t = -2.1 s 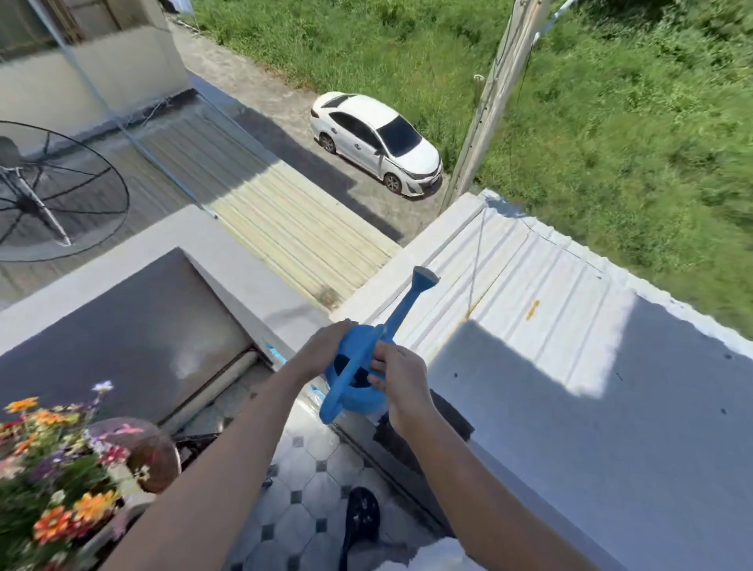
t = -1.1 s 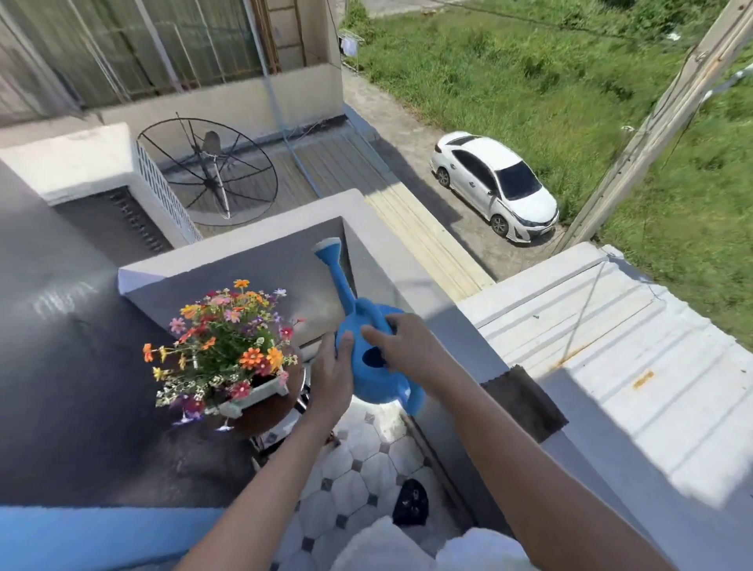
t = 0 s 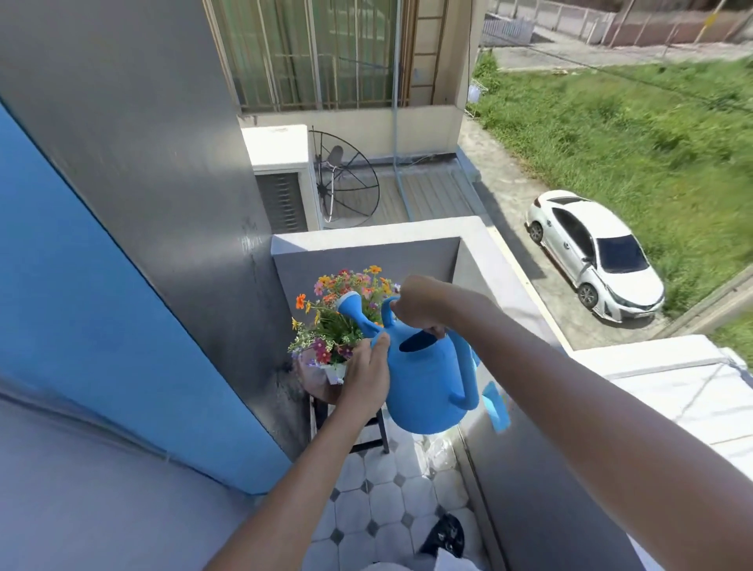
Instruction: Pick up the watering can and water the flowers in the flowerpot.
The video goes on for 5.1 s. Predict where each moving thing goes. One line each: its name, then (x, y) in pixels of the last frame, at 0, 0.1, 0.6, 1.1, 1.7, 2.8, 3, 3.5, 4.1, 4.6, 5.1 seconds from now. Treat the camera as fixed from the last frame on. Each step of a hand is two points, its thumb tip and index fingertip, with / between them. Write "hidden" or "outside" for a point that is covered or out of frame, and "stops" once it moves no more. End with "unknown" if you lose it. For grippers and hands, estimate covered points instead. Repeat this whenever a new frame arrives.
blue watering can: (424, 377) (427, 374) (450, 369) (437, 379) (420, 425) (474, 398) (467, 385) (418, 385) (437, 396) (451, 359) (536, 334)
left hand: (383, 331)/(392, 348) (385, 328)/(394, 348) (414, 319)/(419, 345) (401, 326)/(406, 353) (377, 375)/(383, 397) (442, 341)/(444, 365) (433, 329)/(436, 355) (386, 331)/(388, 356) (408, 342)/(408, 367) (435, 322)/(436, 327) (535, 306)/(531, 318)
right hand: (398, 308)/(404, 314) (399, 304)/(407, 310) (429, 295)/(441, 302) (418, 304)/(428, 319) (390, 347)/(401, 353) (468, 323)/(475, 337) (450, 309)/(456, 316) (407, 310)/(413, 319) (427, 321)/(434, 332) (456, 311)/(468, 327) (560, 302)/(554, 307)

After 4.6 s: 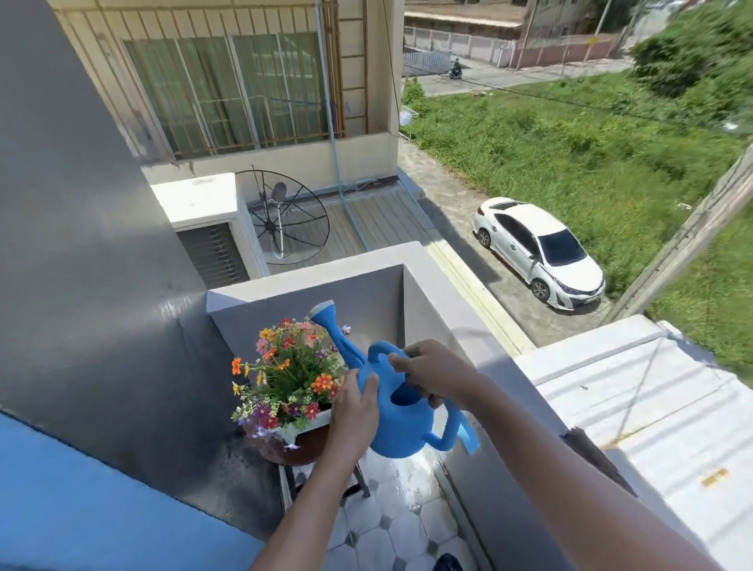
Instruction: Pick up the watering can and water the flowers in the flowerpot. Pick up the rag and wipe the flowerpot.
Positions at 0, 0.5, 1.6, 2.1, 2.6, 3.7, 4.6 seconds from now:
blue watering can: (398, 406) (480, 361) (516, 364) stops
dark brown rag: (595, 459) (595, 459) (595, 459) (592, 453) (593, 470) (389, 407) (375, 363)
left hand: (374, 371)/(378, 374) (474, 333)/(473, 344) (518, 331)/(516, 336) (593, 414)/(589, 411) (587, 466)/(579, 464) (336, 417)/(345, 421) (304, 399)/(315, 396)
right hand: (392, 358)/(406, 373) (495, 326)/(490, 332) (533, 339)/(524, 347) (608, 450)/(603, 442) (599, 486)/(600, 470) (393, 394)/(391, 405) (380, 357)/(374, 359)

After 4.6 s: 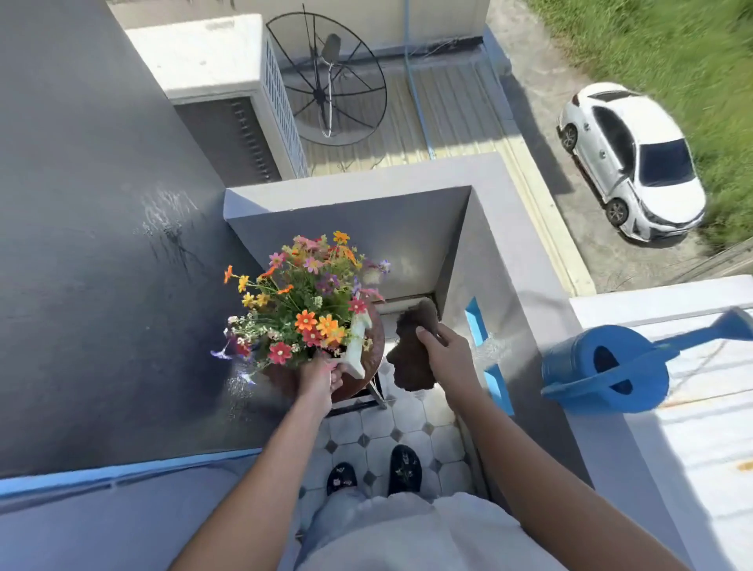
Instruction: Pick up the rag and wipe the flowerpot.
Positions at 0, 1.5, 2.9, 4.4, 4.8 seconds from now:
white flowerpot with colorful flowers: (308, 308) (217, 174) (219, 173) (245, 166) (221, 148)
dark brown rag: (413, 346) (333, 194) (337, 216) (366, 196) (316, 295)
left hand: (321, 357)/(334, 356) (250, 256)/(260, 283) (256, 264)/(263, 282) (265, 267)/(281, 276) (264, 253)/(270, 264)
right hand: (421, 332)/(413, 334) (355, 189)/(347, 219) (362, 199)/(358, 234) (392, 180)/(384, 217) (347, 267)/(342, 306)

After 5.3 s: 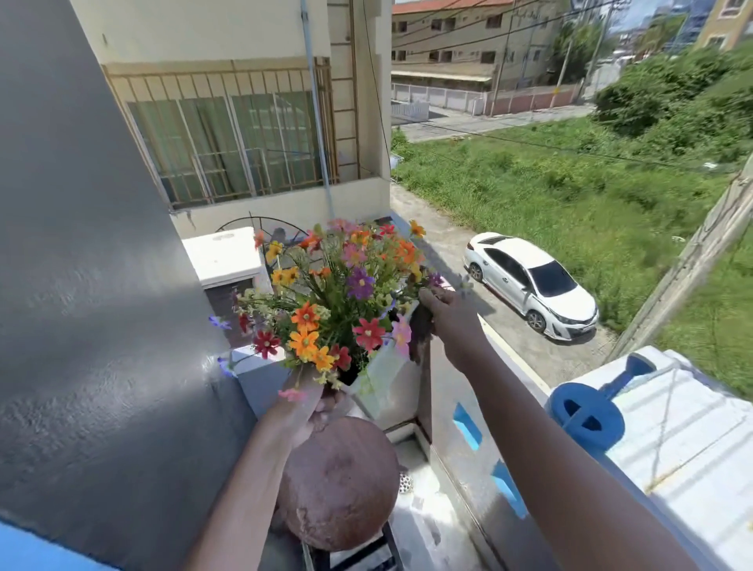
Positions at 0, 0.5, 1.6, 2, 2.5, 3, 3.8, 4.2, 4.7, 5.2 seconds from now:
white flowerpot with colorful flowers: (344, 318) (365, 329) (342, 308) (338, 310) (334, 310) (327, 319) (322, 308) stops
dark brown rag: (420, 327) (436, 369) (384, 378) (378, 377) (408, 346) (384, 357) (383, 391) (387, 362) (387, 358) (388, 349)
left hand: (324, 382)/(335, 386) (302, 371)/(313, 378) (355, 353)/(369, 371) (350, 361)/(367, 367) (339, 357)/(350, 369) (336, 367)/(352, 378) (332, 359)/(342, 361) (348, 361)/(357, 365) (346, 358)/(355, 361) (341, 354)/(356, 362)
right hand: (416, 293)/(423, 310) (438, 322)/(423, 324) (380, 347)/(391, 365) (375, 350)/(386, 367) (412, 296)/(409, 311) (390, 311)/(393, 333) (384, 375)/(386, 390) (396, 328)/(385, 327) (400, 328)/(389, 333) (394, 321)/(387, 316)

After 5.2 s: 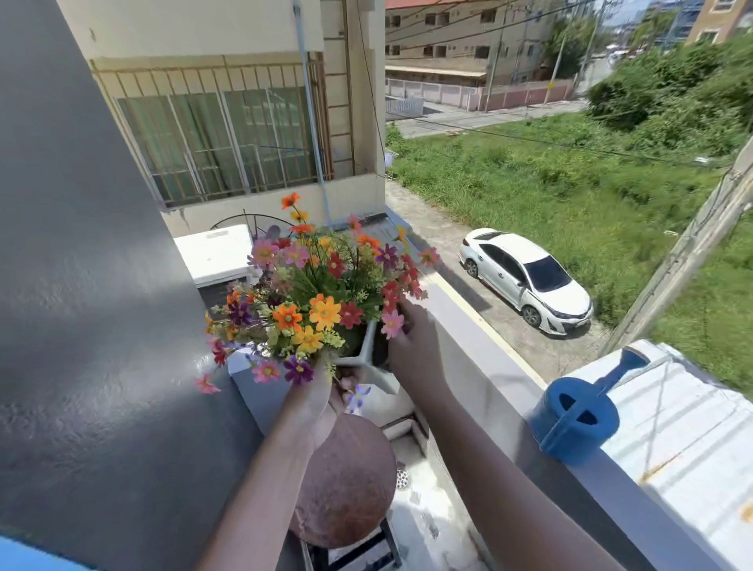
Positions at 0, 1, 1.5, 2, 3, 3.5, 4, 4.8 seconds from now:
white flowerpot with colorful flowers: (321, 306) (335, 312) (352, 331) (357, 331) (347, 321) (331, 322) (336, 328) (343, 325)
dark brown rag: (382, 347) (424, 343) (434, 378) (430, 381) (402, 371) (394, 374) (419, 360) (418, 355)
left hand: (335, 353)/(350, 360) (298, 365)/(306, 375) unknown
right hand: (389, 319)/(381, 314) (414, 301)/(424, 324) (419, 328)/(423, 334) (418, 326)/(416, 329) (413, 328)/(403, 336) (396, 362)/(393, 382) (423, 338)/(423, 351) (427, 324)/(425, 342)

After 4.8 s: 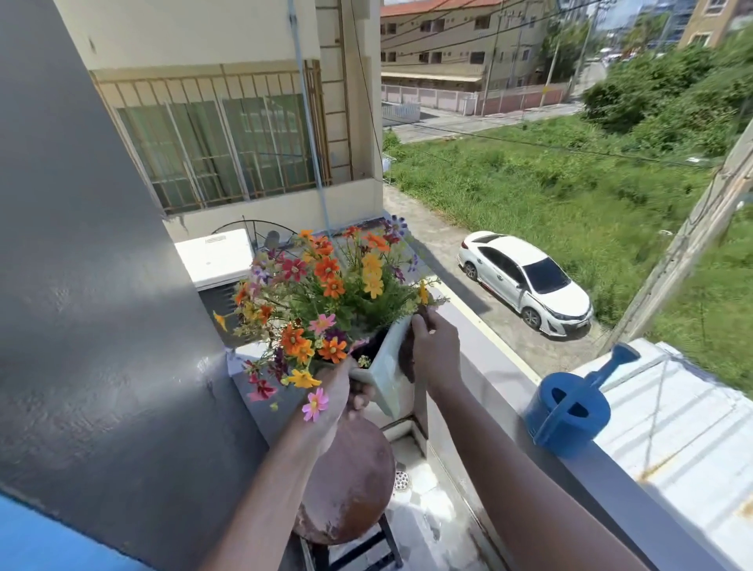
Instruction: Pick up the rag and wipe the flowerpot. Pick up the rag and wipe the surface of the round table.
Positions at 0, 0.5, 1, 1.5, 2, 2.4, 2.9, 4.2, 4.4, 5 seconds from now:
white flowerpot with colorful flowers: (337, 320) (327, 315) (353, 322) (357, 325) (363, 298) (349, 301) (331, 299) (293, 312) (275, 313) (259, 336)
dark brown rag: (411, 350) (390, 362) (430, 347) (431, 363) (401, 367) (383, 377) (406, 305) (359, 359) (339, 401) (294, 508)
left hand: (354, 364)/(369, 383) (342, 360)/(352, 370) (334, 366)/(338, 387) (322, 346)/(330, 366) (350, 348)/(369, 387) (356, 346)/(376, 355) (337, 355)/(360, 368) (306, 363)/(323, 359) (294, 363)/(305, 358) (279, 379)/(293, 368)
right hand: (418, 319)/(416, 337) (392, 348)/(382, 348) (430, 311)/(431, 319) (407, 320)/(416, 314) (404, 331)/(402, 342) (378, 335)/(389, 358) (410, 294)/(400, 307) (361, 350)/(362, 358) (345, 402)/(345, 404) (317, 513)/(291, 508)

